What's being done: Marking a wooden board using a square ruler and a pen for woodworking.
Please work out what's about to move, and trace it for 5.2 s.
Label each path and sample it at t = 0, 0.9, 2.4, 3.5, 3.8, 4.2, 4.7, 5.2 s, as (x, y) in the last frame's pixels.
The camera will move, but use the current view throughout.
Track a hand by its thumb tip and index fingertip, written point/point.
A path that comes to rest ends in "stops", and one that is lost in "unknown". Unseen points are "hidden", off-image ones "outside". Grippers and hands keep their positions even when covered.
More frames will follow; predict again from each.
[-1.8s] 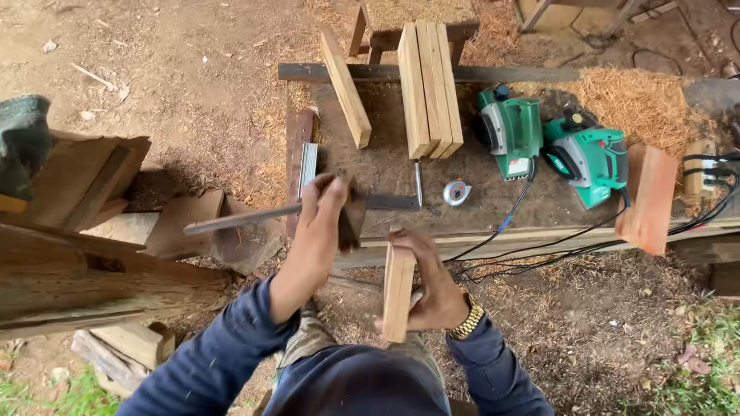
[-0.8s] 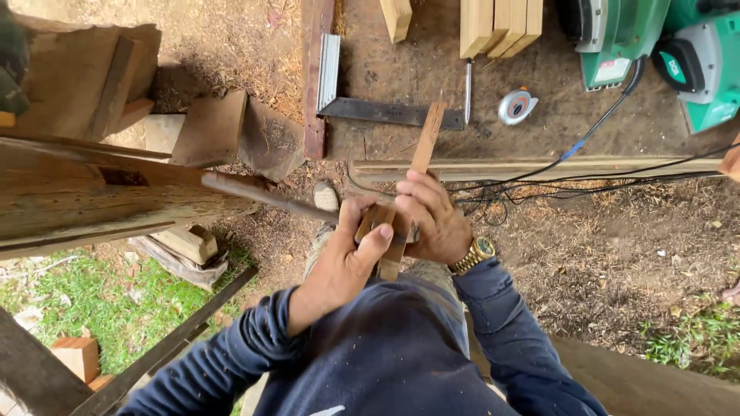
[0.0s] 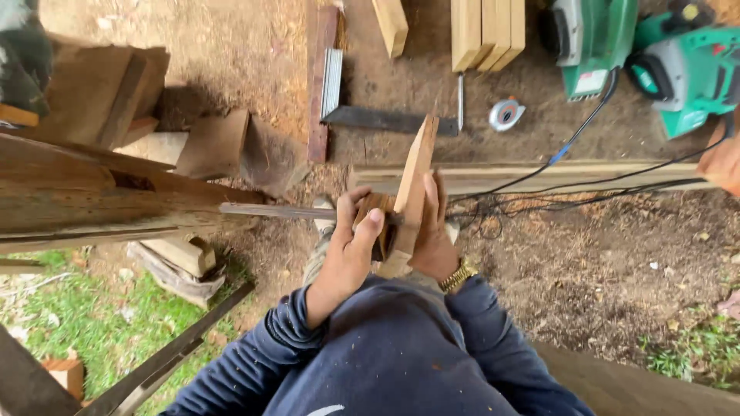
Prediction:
wooden marking gauge with long stem: (370, 217) (407, 163) (431, 139) (399, 130) (404, 199) (404, 237) (396, 243) (373, 230)
pale pinkish wooden board: (413, 191) (413, 234) (413, 235) (413, 239) (426, 248) (438, 232) (431, 232) (449, 248)
left hand: (379, 213)/(373, 191) (427, 162)/(406, 140) (449, 129)/(436, 125) (423, 113)/(409, 118) (401, 175)/(404, 173) (419, 237)/(413, 220) (406, 253)/(400, 223) (374, 230)/(373, 199)
right hand: (389, 227)/(419, 180) (417, 224)/(412, 210) (424, 222)/(416, 204) (396, 283)/(432, 200) (411, 253)/(446, 197) (423, 237)/(438, 222) (419, 244)/(429, 225) (430, 250)/(458, 229)

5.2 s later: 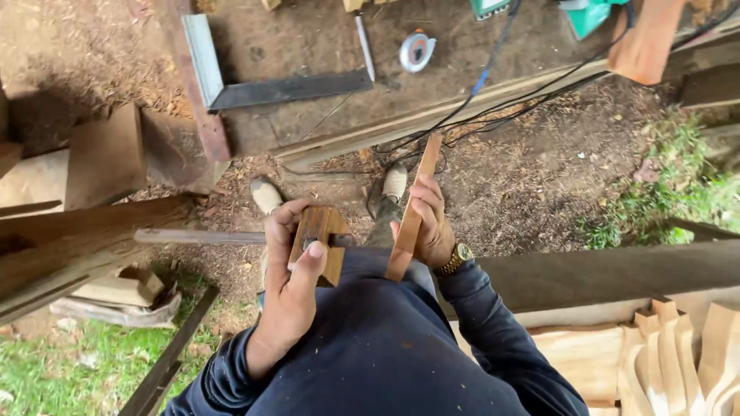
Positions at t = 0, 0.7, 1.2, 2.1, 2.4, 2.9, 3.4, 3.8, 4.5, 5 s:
wooden marking gauge with long stem: (318, 243) (299, 189) (311, 181) (348, 151) (357, 159) (374, 146) (385, 143) (356, 174) (304, 216) (298, 230)
pale pinkish wooden board: (414, 208) (647, 89) (660, 30) (630, 30) (626, 36) (653, 26) stops
reddish wooden board: (647, 40) (647, 40) (647, 40) (647, 40) (656, 38) (684, 32) (715, 18) (708, 21) (512, 109) (505, 135)
left hand: (318, 244)/(309, 206) (296, 176)/(290, 160) (302, 166)/(298, 155) (343, 132)/(337, 123) (353, 137)/(349, 131) (368, 124)/(366, 120) (386, 119)/(380, 117) (358, 152)/(355, 147) (283, 201)/(288, 189) (271, 215)/(279, 201)
right hand: (393, 223)/(414, 199) (677, 85)/(663, 97) (684, 2)/(675, 19) (636, 53)/(612, 78) (630, 63)/(606, 83) (638, 94)/(613, 103) (665, 103)/(655, 96) (728, 80)/outside (552, 92)/(488, 85) (554, 100)/(486, 108)

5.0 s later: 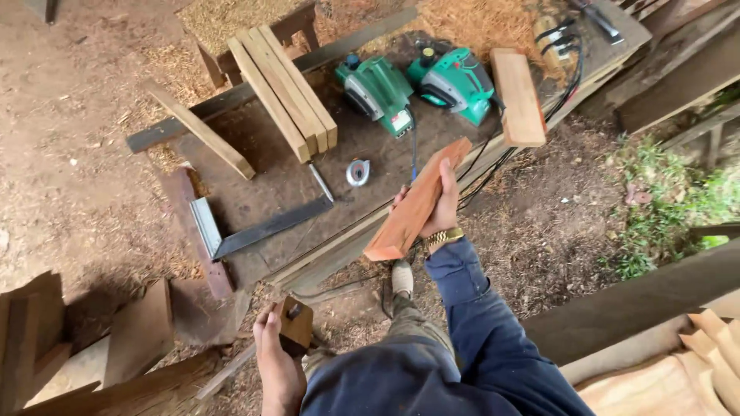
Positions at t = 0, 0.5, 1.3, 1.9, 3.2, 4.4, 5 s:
wooden marking gauge with long stem: (294, 324) (292, 316) (364, 246) (283, 197) (325, 249) (352, 327) (349, 300)
reddish wooden board: (417, 199) (452, 211) (393, 278) (384, 271) (367, 306) (381, 276) (383, 281)
left hand: (268, 316)/(275, 304) (271, 304)/(274, 296) (384, 257)/(337, 217) (283, 190)/(261, 163) (332, 235)/(322, 233) (348, 302)/(354, 302) (338, 283)/(346, 287)
right hand: (452, 163)/(411, 184) (412, 237)/(448, 193) (380, 274)/(375, 229) (371, 294)/(363, 237) (366, 330)/(356, 281) (377, 303)/(370, 281) (382, 304)/(370, 279)

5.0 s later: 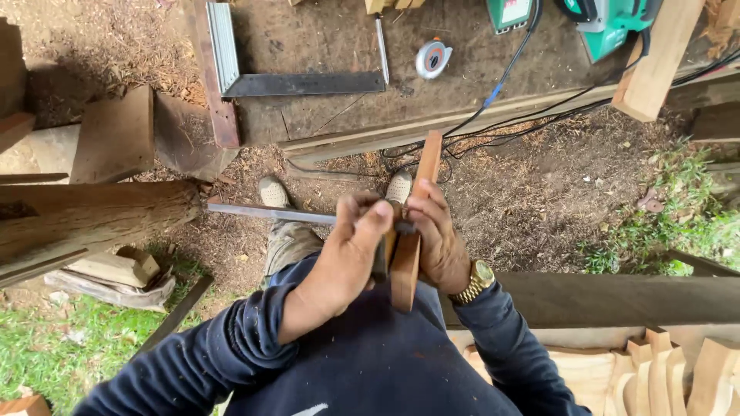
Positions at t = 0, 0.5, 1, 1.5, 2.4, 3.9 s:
wooden marking gauge with long stem: (379, 231) (317, 191) (340, 157) (399, 128) (395, 94) (213, 183)
reddish wooden board: (416, 220) (504, 165) (617, 153) (662, 55) (681, 17) (681, 17)
yellowish board with red streak: outside outside outside outside outside (309, 20)
left hand: (377, 209)/(377, 213) (287, 160)/(312, 165) (324, 117)/(333, 132) (386, 83)/(384, 105) (362, 58)/(376, 69) (153, 181)/(200, 152)
right hand: (401, 241)/(406, 213) (505, 184)/(543, 158) (663, 123)/(660, 124) (698, 19)/(719, 20) (641, 49)/(679, 34) (376, 11)/outside

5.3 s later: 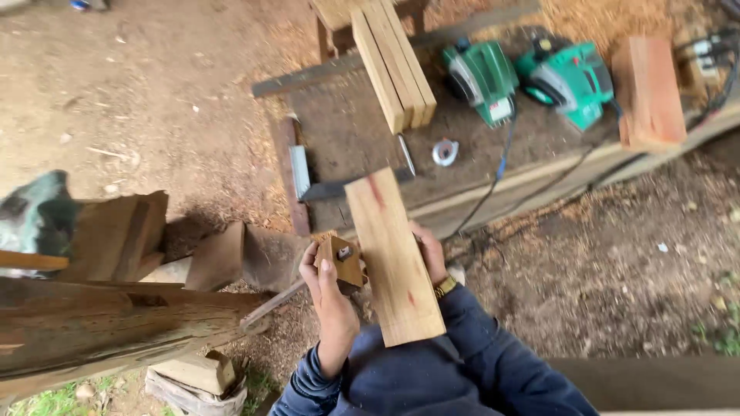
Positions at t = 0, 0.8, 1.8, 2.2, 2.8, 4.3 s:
wooden marking gauge with long stem: (340, 261) (357, 287) (364, 284) stops
yellowish board with red streak: (393, 257) (430, 224) (431, 227) (430, 232) (434, 230) (445, 232)
left hand: (322, 261)/(313, 243) (343, 284)/(337, 257) (352, 280)/(348, 255) (353, 279)/(351, 256) (348, 277)/(349, 259) (346, 270)/(348, 256)
right hand: (411, 219)/(368, 224) (469, 208)/(412, 188) (469, 211)/(411, 190) (471, 214)/(416, 191) (472, 214)/(422, 189) (484, 218)/(427, 192)

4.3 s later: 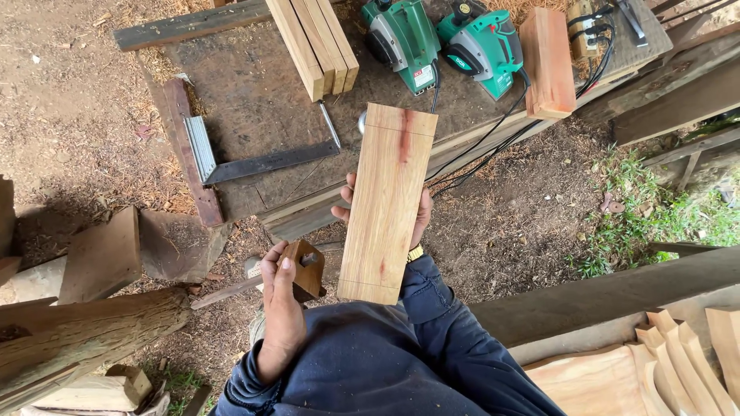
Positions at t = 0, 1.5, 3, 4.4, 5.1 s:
wooden marking gauge with long stem: (303, 269) (347, 295) (290, 172) (245, 151) (319, 262)
yellowish board with red streak: (387, 205) (374, 211) (360, 241) (355, 256) (369, 173)
left hand: (284, 261)/(284, 244) (366, 321)/(351, 260) (302, 176)/(272, 141) (260, 148)/(230, 124) (332, 270)/(308, 231)
right hand: (428, 187)/(366, 163) (413, 193)/(348, 176) (398, 200)/(330, 203) (395, 226)/(319, 237) (394, 189)/(342, 170)

